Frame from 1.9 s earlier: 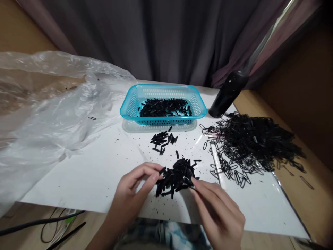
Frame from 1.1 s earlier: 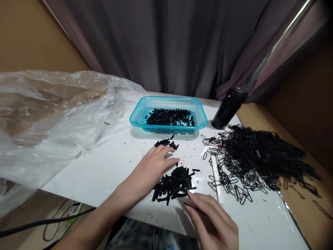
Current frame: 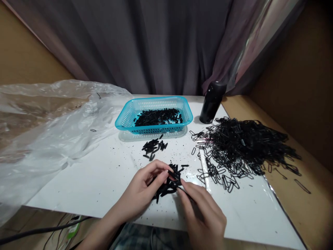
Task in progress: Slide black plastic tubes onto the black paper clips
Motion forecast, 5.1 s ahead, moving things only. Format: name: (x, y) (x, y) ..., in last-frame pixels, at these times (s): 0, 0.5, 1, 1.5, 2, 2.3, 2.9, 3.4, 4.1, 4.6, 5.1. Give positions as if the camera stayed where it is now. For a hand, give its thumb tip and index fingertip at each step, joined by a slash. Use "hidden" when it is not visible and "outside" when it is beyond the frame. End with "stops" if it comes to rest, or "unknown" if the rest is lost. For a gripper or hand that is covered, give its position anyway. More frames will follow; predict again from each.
small dark craft knife: (186, 192) (184, 191) (187, 193) (189, 192) (182, 189) (182, 191) (178, 190) (176, 188) (177, 190) stops
small black plastic tube: (171, 174) (173, 177) (171, 177) (168, 175) (172, 184) (169, 183) (167, 180) (167, 180) (168, 180) (166, 182) (166, 183)
left hand: (168, 171)/(172, 174) (170, 177)/(170, 179) (169, 177)/(167, 181) (167, 176)/(163, 179) (167, 181)/(166, 186) (163, 182)/(162, 194) (163, 181)/(166, 187) (163, 182)/(166, 188) (164, 182)/(168, 188) (163, 184)/(163, 192) (163, 185)/(163, 193)
right hand: (185, 191)/(180, 186) (187, 192)/(180, 187) (187, 192)/(181, 186) (186, 190)/(183, 183) (188, 196)/(181, 186) (187, 193)/(181, 187) (183, 193)/(176, 191) (182, 193)/(174, 190) (181, 200)/(169, 196) (183, 194)/(175, 189) (182, 195)/(174, 191)

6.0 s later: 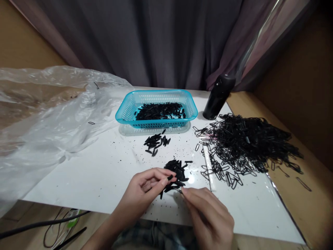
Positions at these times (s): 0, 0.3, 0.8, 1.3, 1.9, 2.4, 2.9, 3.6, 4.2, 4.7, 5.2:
small dark craft knife: (181, 192) (188, 193) (185, 191) (190, 195) (188, 193) (188, 194) (188, 193) (193, 194) (193, 195) (200, 192) (178, 188)
small black plastic tube: (170, 178) (170, 180) (170, 180) (153, 153) hidden hidden hidden hidden hidden hidden hidden
small black plastic tube: hidden hidden hidden (154, 171) (155, 162) (159, 173) (160, 175) (176, 185) (175, 188) (159, 176) (160, 178)
left hand: (169, 179)/(168, 187) (169, 181)/(167, 190) (169, 180)/(164, 191) (153, 159)/(156, 153) (152, 162)/(153, 165) (156, 174)/(158, 175) (157, 175)/(159, 178) (169, 182)/(172, 187) (167, 190)/(170, 199) (153, 178)/(155, 187) (158, 180)/(162, 181)
right hand: (190, 199)/(182, 197) (190, 194)/(184, 191) (187, 193)/(181, 190) (189, 195)/(183, 191) (189, 195)/(183, 190) (188, 196)/(182, 190) (188, 194)/(182, 189) (190, 191)/(184, 188) (190, 192)/(184, 190) (193, 188)/(190, 183) (179, 190)/(171, 184)

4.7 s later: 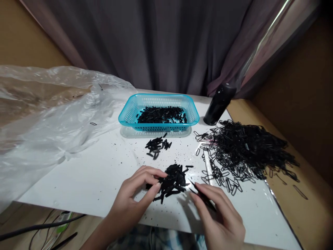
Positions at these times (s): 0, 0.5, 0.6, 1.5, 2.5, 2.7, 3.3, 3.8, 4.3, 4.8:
small dark craft knife: (202, 197) (180, 192) (180, 192) (175, 189) (174, 189) (174, 189) (174, 192) (177, 191) (174, 189) (170, 199)
small black plastic tube: (161, 180) (162, 181) (163, 182) (166, 183) (165, 184) (165, 184) (166, 188) (166, 185) (166, 185) (165, 182)
left hand: (156, 182)/(157, 191) (160, 184)/(164, 185) (161, 184)/(165, 185) (162, 184)/(167, 187) (160, 186)/(164, 190) stops
right hand: (195, 192)/(193, 187) (181, 194)/(174, 188) (181, 194)/(174, 188) (185, 195)/(173, 186) (184, 195)/(173, 187) (185, 193)/(172, 186) (186, 201)/(172, 192) (185, 197)/(175, 188) (184, 195)/(173, 187) (184, 205)/(171, 199)

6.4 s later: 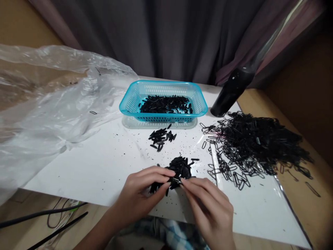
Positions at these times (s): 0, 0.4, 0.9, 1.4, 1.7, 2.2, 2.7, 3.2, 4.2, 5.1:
small dark craft knife: (183, 186) (181, 185) (181, 189) (184, 189) (182, 187) (182, 185) (182, 186) (185, 189) (181, 187) (197, 197)
small black plastic tube: (171, 180) (171, 180) (171, 179) (171, 183) (172, 182) (172, 181) (173, 182) (172, 181) (172, 182) (160, 159)
left hand: (167, 181)/(173, 185) (166, 182)/(174, 184) (166, 181)/(173, 184) (166, 185)/(174, 190) (166, 185)/(174, 187) (167, 182)/(175, 185) (166, 185)/(175, 187) (166, 183)/(174, 185) (167, 183)/(176, 186) (156, 164)/(159, 162)
right hand: (191, 190)/(180, 183) (191, 191)/(180, 184) (191, 195)/(180, 190) (188, 195)/(180, 187) (191, 193)/(180, 185) (193, 192)/(181, 183) (193, 193)/(180, 185) (192, 194)/(183, 189) (190, 194)/(178, 190) (189, 194)/(185, 191)

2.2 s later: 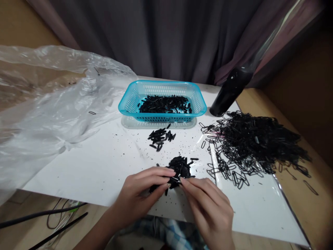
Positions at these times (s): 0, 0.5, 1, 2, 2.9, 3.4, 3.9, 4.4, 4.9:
small dark craft knife: (181, 184) (181, 185) (184, 188) (180, 187) (196, 196) (196, 195) (193, 192) (194, 193) (186, 193)
small black plastic tube: (171, 181) (172, 182) (171, 181) (171, 182) (159, 158) hidden hidden hidden hidden
small black plastic tube: hidden hidden hidden hidden hidden hidden (165, 169) (165, 178) (171, 184)
left hand: (166, 182)/(174, 184) (166, 184)/(175, 186) (166, 182)/(174, 185) (166, 183)/(175, 186) (155, 164)/(159, 162) (152, 168)/(160, 163) (160, 171)/(162, 170) (159, 178)/(158, 190) (168, 185)/(170, 188)
right hand: (192, 191)/(181, 182) (193, 192)/(179, 184) (191, 193)/(182, 188) (189, 194)/(178, 190) (189, 193)/(184, 190) (190, 192)/(185, 189) (188, 190)/(182, 184) (187, 191)/(182, 185) (186, 194)/(179, 190)

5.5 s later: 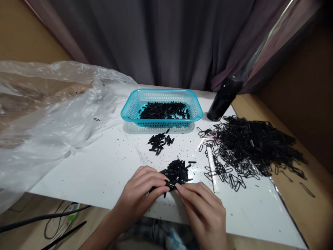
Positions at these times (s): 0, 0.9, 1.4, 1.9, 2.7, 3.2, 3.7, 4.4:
small dark craft knife: (178, 190) (176, 189) (176, 188) (175, 193) (179, 190) (182, 190) (184, 195) (194, 195)
left hand: (166, 186)/(168, 188) (165, 184)/(167, 186) (167, 184)/(168, 188) (167, 186)/(170, 188) (165, 185)/(170, 186) (169, 186)/(170, 189) (168, 188)/(167, 188) (157, 172)/(159, 173)
right hand: (185, 195)/(175, 189) (186, 194)/(174, 187) (185, 194)/(174, 188) (187, 197)/(175, 196) (185, 194)/(175, 188) (189, 194)/(178, 192) (185, 195)/(177, 191) (189, 192)/(183, 187)

